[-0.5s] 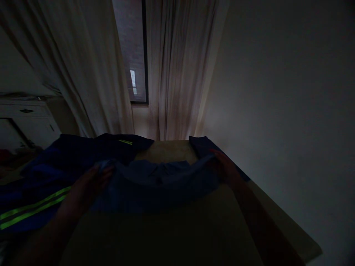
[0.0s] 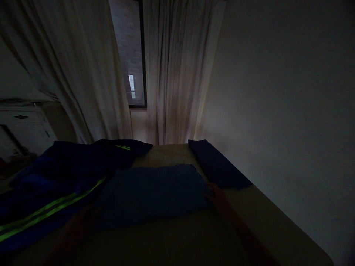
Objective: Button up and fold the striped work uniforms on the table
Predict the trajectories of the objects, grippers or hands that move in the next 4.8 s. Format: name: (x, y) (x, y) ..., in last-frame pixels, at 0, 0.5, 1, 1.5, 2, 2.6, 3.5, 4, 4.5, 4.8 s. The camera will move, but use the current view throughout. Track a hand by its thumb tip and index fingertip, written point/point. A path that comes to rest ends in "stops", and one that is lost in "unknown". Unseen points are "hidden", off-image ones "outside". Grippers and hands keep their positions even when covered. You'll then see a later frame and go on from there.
light blue work garment: (154, 194) (160, 226) (161, 223) (172, 227) (226, 176) (220, 165) stops
navy work shirt with neon stripes: (50, 203) (50, 203) (50, 203) (50, 203) (50, 203) (93, 202) (137, 201) (140, 218) (159, 224) (148, 236)
right hand: (205, 194)/(205, 185) (193, 200)/(190, 186) (185, 192)/(185, 185) (215, 225)/(211, 218) (215, 133)/(211, 133) (166, 195)/(164, 184) (185, 173)/(175, 174) (171, 188)/(169, 184) (210, 181)/(207, 178) (190, 192)/(185, 174)

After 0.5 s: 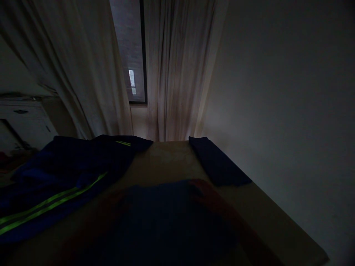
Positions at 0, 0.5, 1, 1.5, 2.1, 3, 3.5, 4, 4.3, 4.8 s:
light blue work garment: (160, 220) (160, 217) (171, 221) (226, 173) (220, 162) stops
navy work shirt with neon stripes: (50, 199) (50, 199) (50, 199) (50, 199) (89, 197) (135, 193) (139, 211) (157, 217) (145, 231) (136, 216)
left hand: (125, 203)/(126, 196) (134, 189)/(134, 188) (143, 199)/(145, 194) (204, 175)/(205, 178) unknown
right hand: (192, 196)/(190, 182) (185, 188)/(184, 181) (214, 220)/(210, 214) (216, 130)/(211, 130) (166, 190)/(164, 179) (185, 169)/(175, 170) (170, 184)/(168, 180) (209, 178)/(207, 174) (190, 188)/(185, 170) (189, 183)/(185, 177)

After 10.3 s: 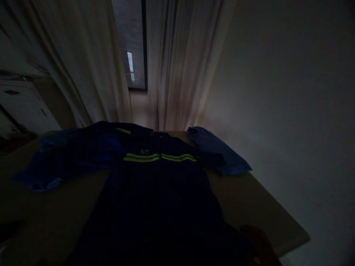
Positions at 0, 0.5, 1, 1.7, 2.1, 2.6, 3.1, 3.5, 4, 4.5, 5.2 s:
navy work shirt with neon stripes: (158, 194) (158, 192) (159, 190) (162, 183) stops

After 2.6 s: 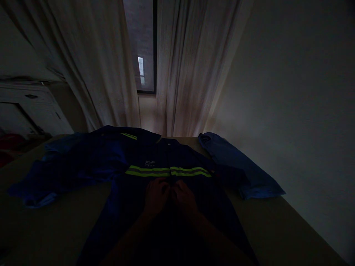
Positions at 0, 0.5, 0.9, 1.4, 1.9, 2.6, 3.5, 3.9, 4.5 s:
navy work shirt with neon stripes: (169, 201) (170, 202) (170, 202) (170, 202) (171, 205) (171, 206) (169, 204) (168, 203) (169, 192)
left hand: (167, 187)/(169, 187) (168, 186)/(171, 187) (168, 185)/(170, 187) (168, 186)/(172, 186) (169, 190)/(175, 188) (170, 200)/(171, 203) (171, 200)/(169, 201) (172, 200)/(170, 201) (170, 187)/(174, 185)
right hand: (172, 191)/(170, 193) (173, 190)/(170, 192) (173, 191)/(170, 191) (175, 189)/(175, 188) (180, 208)/(175, 204) (175, 223)/(175, 214) (177, 225)/(174, 230) (174, 221)/(174, 221) (174, 194)/(175, 192)

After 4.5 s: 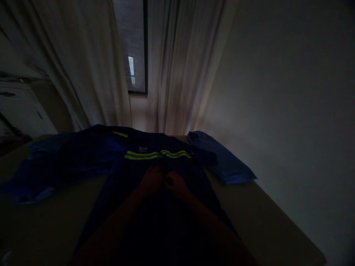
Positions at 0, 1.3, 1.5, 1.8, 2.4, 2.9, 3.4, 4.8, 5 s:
navy work shirt with neon stripes: (161, 183) (161, 186) (161, 185) (161, 186) (160, 187) (159, 187) (159, 187) (157, 192) (156, 194)
left hand: (162, 179)/(165, 178) (159, 197)/(165, 194) (162, 201)/(164, 203) (163, 204)/(162, 208) (165, 204)/(163, 206) (162, 200)/(161, 203) (162, 197)/(161, 198) (163, 235)/(176, 220) (158, 236)/(173, 229)
right hand: (165, 184)/(166, 182) (159, 217)/(163, 198) (166, 214)/(165, 198) (176, 205)/(172, 199) (172, 218)/(166, 215) (164, 220)/(162, 221) (166, 212)/(168, 211) (163, 253)/(154, 244) (163, 249)/(156, 241)

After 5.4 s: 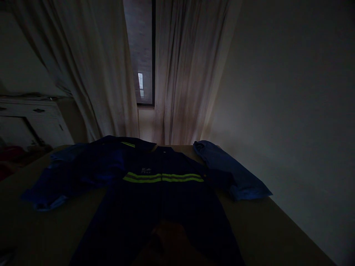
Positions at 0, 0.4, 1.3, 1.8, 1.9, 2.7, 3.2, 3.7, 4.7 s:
right hand: (151, 247)/(155, 234) (167, 200)/(166, 191) (169, 198)/(168, 195) (170, 194)/(167, 195) (170, 195)/(166, 195) (168, 195)/(166, 194) (168, 197)/(166, 195) (167, 198)/(165, 197) (169, 200)/(167, 192)

